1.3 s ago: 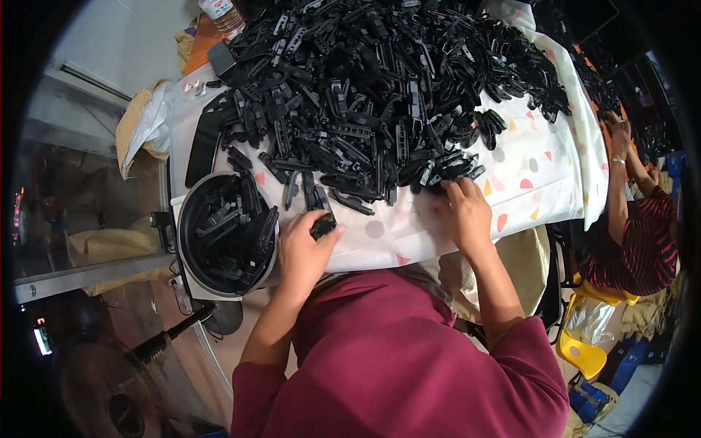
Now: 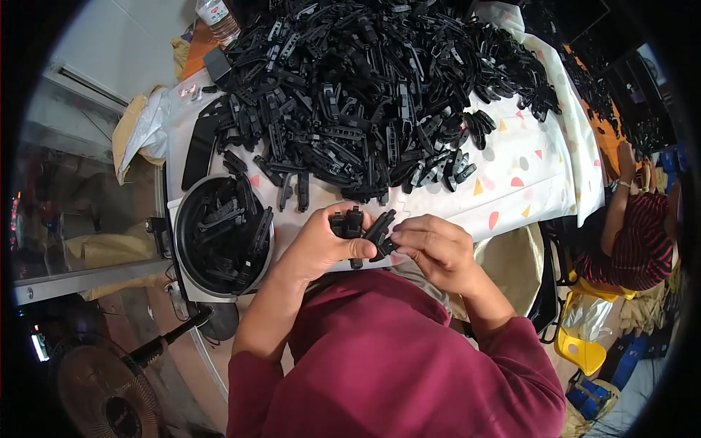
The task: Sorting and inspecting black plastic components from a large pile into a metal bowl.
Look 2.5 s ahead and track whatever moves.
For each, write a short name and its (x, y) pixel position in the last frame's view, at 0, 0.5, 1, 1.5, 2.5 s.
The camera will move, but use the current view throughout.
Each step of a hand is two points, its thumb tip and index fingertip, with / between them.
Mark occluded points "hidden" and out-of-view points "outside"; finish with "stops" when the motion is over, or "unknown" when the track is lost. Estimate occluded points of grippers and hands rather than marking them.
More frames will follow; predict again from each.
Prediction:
metal bowl of black plastic parts: (223, 234) (223, 234) (223, 234) (226, 234) (508, 278)
handful of black plastic clips: (361, 230) (380, 234) (230, 251) hidden hidden
left hand: (377, 252)/(365, 226) (393, 258)/(380, 222) (242, 258)/(220, 242) (182, 252)/(180, 248) (451, 297)/(448, 297)
right hand: (401, 246)/(396, 238) (405, 246)/(405, 232) (321, 253)/(315, 217) (263, 205)/(263, 188) (539, 302)/(546, 280)

